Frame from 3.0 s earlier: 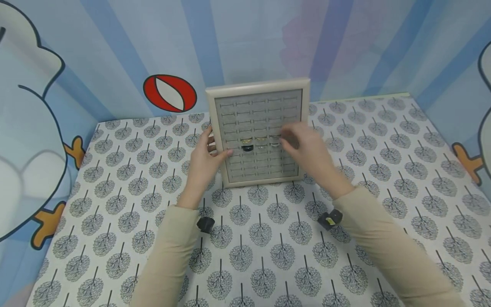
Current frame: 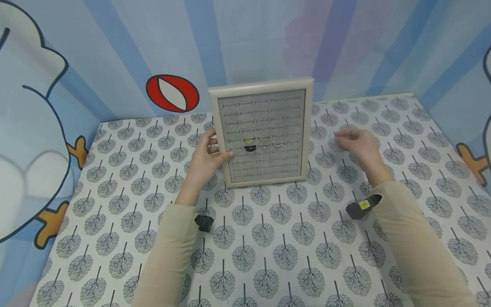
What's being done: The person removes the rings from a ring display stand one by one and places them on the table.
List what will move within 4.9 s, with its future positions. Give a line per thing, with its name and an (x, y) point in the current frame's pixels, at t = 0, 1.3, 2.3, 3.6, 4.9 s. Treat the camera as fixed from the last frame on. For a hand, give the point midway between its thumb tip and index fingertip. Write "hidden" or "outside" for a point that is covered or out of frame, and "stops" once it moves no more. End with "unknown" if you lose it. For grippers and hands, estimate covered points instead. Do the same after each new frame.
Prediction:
thin silver ring: (335, 136) (337, 153) stops
right hand: (328, 138) (324, 133) (283, 136) (271, 145) (283, 140)

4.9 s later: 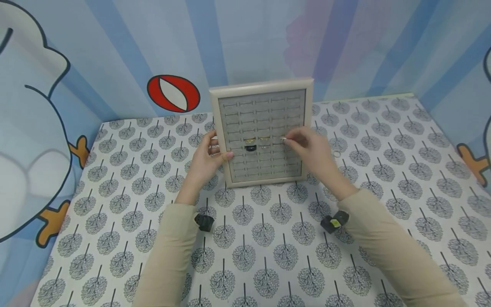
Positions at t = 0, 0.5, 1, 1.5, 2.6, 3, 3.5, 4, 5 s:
silver ring with stone: (283, 139) (329, 113) (347, 133) (348, 151) stops
right hand: (283, 140) (322, 117) (340, 136) (341, 149) (338, 134) (317, 120) (284, 131) (261, 141) (265, 141)

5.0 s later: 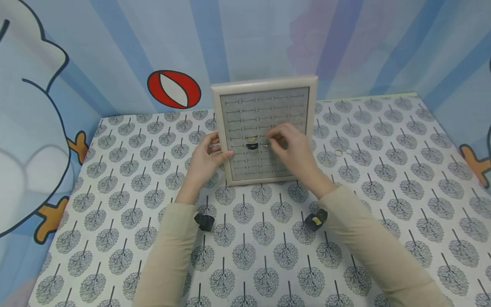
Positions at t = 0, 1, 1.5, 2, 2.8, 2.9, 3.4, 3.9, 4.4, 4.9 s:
gold ring: (268, 138) (318, 114) (353, 122) (356, 142) (355, 146) stops
right hand: (267, 139) (313, 116) (345, 122) (348, 141) (351, 144) (353, 142) (330, 124) (294, 129) (269, 147) (266, 148)

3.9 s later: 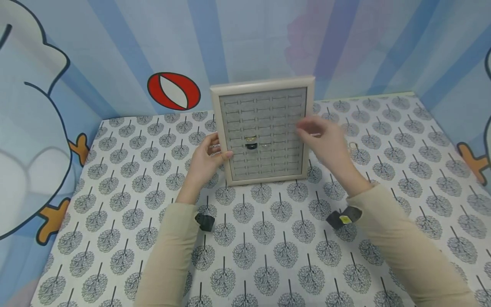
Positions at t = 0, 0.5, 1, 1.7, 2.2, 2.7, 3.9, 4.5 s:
small silver ring: (265, 145) (265, 145) (264, 144) (265, 146) (280, 135) (317, 116) (363, 147) (363, 147)
right hand: (293, 129) (268, 147) (265, 148) (265, 148) (280, 136) (312, 118) (356, 143) (358, 144)

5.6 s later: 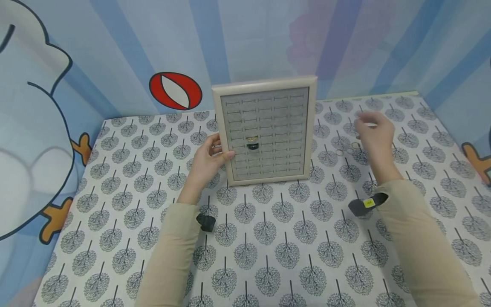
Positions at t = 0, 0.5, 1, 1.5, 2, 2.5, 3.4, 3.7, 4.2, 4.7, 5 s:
gold band ring: (252, 139) (252, 139) (252, 139) (252, 139) (251, 139) (252, 140) (277, 128) (308, 118) (359, 115) (369, 135) (373, 142)
right hand: (348, 119) (320, 112) (275, 134) (257, 142) (252, 143) (251, 145) (278, 127) (306, 114) (351, 116) (360, 134) (364, 141)

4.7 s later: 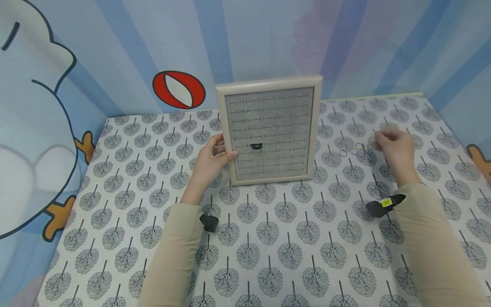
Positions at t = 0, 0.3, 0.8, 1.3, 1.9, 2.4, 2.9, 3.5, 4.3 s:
gold band ring: (374, 136) (377, 142) (379, 151) stops
right hand: (365, 134) (368, 142) (371, 148) (371, 147) (348, 118) (295, 126) (262, 146) (256, 150) (259, 149)

